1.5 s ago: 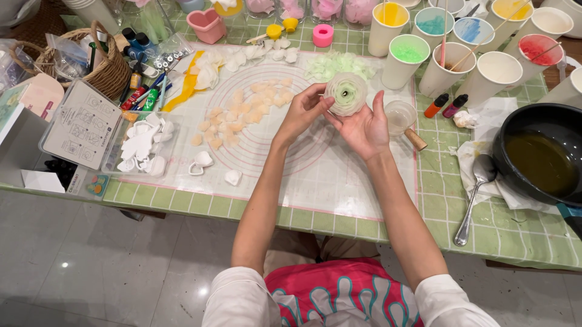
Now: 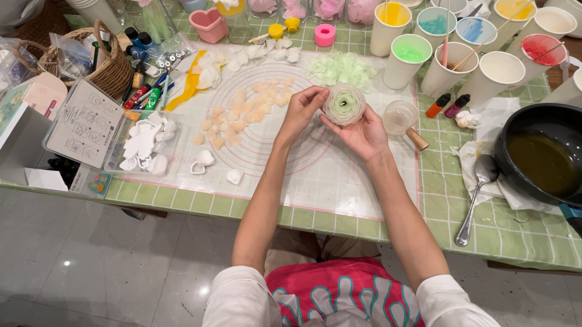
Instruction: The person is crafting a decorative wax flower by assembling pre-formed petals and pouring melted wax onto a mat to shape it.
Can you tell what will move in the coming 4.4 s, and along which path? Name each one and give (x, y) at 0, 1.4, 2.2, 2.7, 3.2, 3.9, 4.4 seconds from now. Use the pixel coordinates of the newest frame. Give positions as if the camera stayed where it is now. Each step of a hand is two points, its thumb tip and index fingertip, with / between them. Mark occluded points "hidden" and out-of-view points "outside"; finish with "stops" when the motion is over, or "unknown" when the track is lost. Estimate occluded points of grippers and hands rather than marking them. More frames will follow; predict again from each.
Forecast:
green and white wax flower: (344, 104) (351, 97) (332, 97) (332, 96) (333, 97) (334, 96) (348, 98)
left hand: (326, 93)/(332, 94) (340, 100)/(336, 71) (340, 110)/(334, 73) (343, 112)/(336, 74) (344, 111)/(338, 75) (344, 111)/(338, 75) (332, 95)/(329, 73)
right hand: (361, 100)/(343, 90) (360, 100)/(343, 94) (350, 101)/(342, 84) (346, 104)/(344, 85) (347, 104)/(345, 86) (351, 101)/(344, 86) (361, 99)/(341, 96)

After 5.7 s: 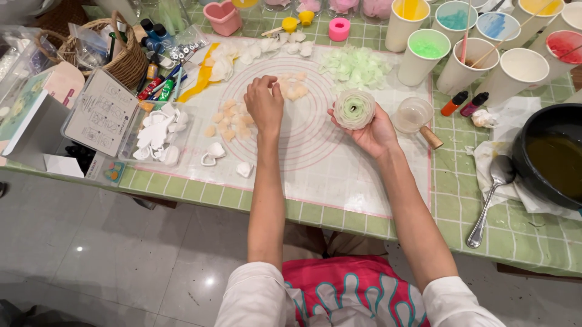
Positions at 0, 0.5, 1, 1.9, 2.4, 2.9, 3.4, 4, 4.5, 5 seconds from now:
green and white wax flower: (354, 109) (359, 107) (360, 105) (365, 103) (364, 104) (364, 104) (356, 113) (367, 107) (363, 109) (347, 118)
peach wax petal: hidden (307, 88) (343, 86) (347, 91) (344, 88) hidden hidden hidden (282, 123) (279, 126)
left hand: (277, 86)/(274, 80) (309, 85)/(307, 83) (343, 92)/(344, 83) (345, 95)/(346, 86) (337, 88)/(340, 80) (346, 98)/(353, 80) (322, 83)/(322, 71) (318, 65)/(321, 57) (275, 118)/(279, 113) (345, 161)/(331, 94)
right hand: (368, 97)/(341, 95) (369, 98)/(345, 95) (374, 97)/(353, 90) (377, 98)/(358, 88) (376, 97)/(355, 89) (378, 98)/(363, 90) (367, 100)/(343, 99) (378, 101)/(356, 94) (376, 101)/(353, 95) (359, 107)/(334, 103)

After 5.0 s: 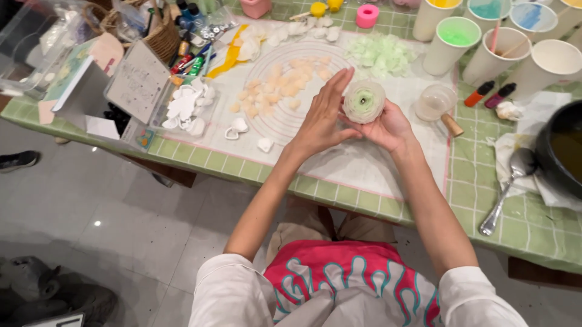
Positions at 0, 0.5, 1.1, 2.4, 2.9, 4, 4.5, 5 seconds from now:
green and white wax flower: (364, 101) (376, 123) (309, 94) (236, 64) (236, 71) (241, 64) stops
left hand: (358, 140)/(349, 71) (371, 149)/(379, 91) (328, 114)/(286, 60) (237, 86)/(235, 39) (242, 101)/(229, 32) (497, 143)/(504, 136) (491, 144)/(502, 132) (523, 169)/(538, 151)
right hand: (376, 91)/(352, 86) (390, 104)/(364, 102) (385, 122)/(377, 122) (399, 123)/(394, 124) (490, 148)/(479, 147) (501, 153)/(496, 147) (509, 155)/(505, 142) (576, 164)/(513, 143)

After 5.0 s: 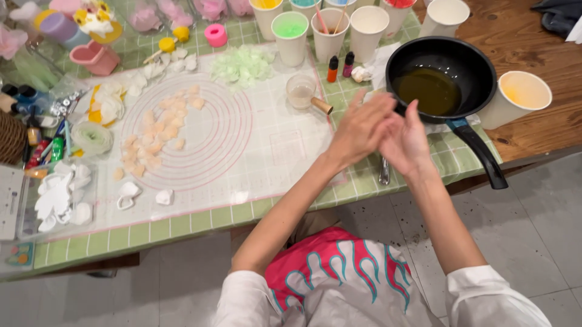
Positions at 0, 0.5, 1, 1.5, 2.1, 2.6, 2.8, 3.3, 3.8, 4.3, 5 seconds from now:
paper cup of orange wax: (518, 97) (518, 97) (518, 97) (518, 97) (518, 97) (518, 97) (518, 97) (522, 90) (561, 101) (571, 102) (449, 102)
left hand: (387, 120)/(391, 101) (402, 121)/(392, 102) (388, 94)/(380, 90) (380, 122)/(381, 107) (378, 107)/(386, 104) (364, 96)/(358, 117) (365, 114)/(364, 95) (369, 108)/(375, 88) (371, 111)/(377, 95) (365, 112)/(372, 98) (309, 103)/(311, 91)
right hand: (418, 100)/(372, 102) (422, 83)/(378, 95) (418, 91)/(361, 98) (414, 90)/(371, 107) (387, 109)/(375, 106) (396, 148)/(400, 109) (565, 123)/(555, 110) (481, 110)/(516, 89) (527, 104)/(575, 84) (522, 102)/(567, 88) (428, 110)/(461, 69)

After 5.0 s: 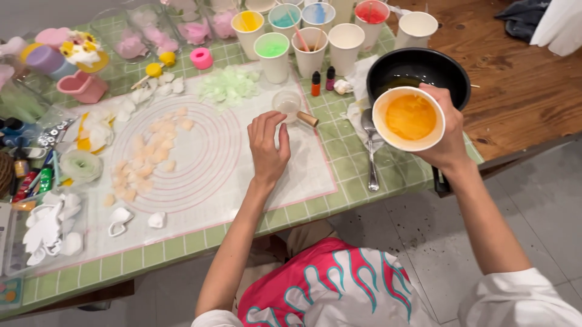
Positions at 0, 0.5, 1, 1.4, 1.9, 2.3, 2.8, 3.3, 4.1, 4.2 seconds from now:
paper cup of orange wax: (409, 120) (312, 118) (259, 114) (253, 103) (250, 108) (200, 112) (200, 110) stops
small glass cup with wooden handle: (286, 105) (286, 105) (286, 105) (286, 105) (286, 105) (286, 105) (273, 110) stops
left hand: (283, 127)/(284, 116) (342, 148)/(308, 98) (269, 130)/(238, 103) (267, 117)/(238, 96) (267, 116)/(235, 97) (219, 110)/(180, 109) (222, 107)/(191, 109) (225, 107)/(196, 109) stops
right hand: (394, 127)/(418, 89) (310, 119)/(326, 89) (357, 187)/(354, 168) (364, 172)/(365, 160) (277, 138)/(278, 94) (279, 132)/(291, 94) (284, 126)/(296, 93) (290, 126)/(300, 93) (299, 125)/(304, 93) (300, 127)/(304, 93)

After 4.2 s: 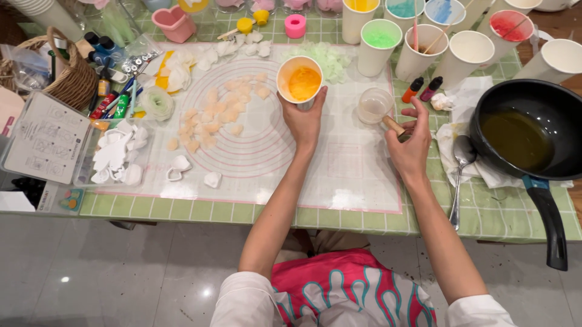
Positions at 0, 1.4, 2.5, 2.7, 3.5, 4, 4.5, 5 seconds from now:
paper cup of orange wax: (299, 81) (302, 83) (432, 109) outside outside stops
small glass cup with wooden handle: (374, 105) (378, 85) (374, 82) stops
metal spoon: (459, 175) (459, 175) (459, 175) (459, 175) (459, 175) (466, 166) (422, 131) (357, 132)
black pan of melted wax: (529, 130) (529, 130) (529, 130) (529, 130) (529, 130) (558, 128) (556, 129) (578, 100)
left hand: (325, 87)/(293, 80) (328, 91)/(294, 79) (431, 144)/(421, 97) (466, 156)/(474, 111) (447, 182)/(443, 184) (456, 190)/(459, 173) (402, 151)/(416, 135) (346, 157)/(346, 134)
right hand: (391, 131)/(413, 97) (389, 115)/(409, 95) (397, 138)/(438, 103) (518, 155)/outside outside (576, 204)/(527, 192) (568, 202)/(548, 205) (578, 193)/(561, 192)

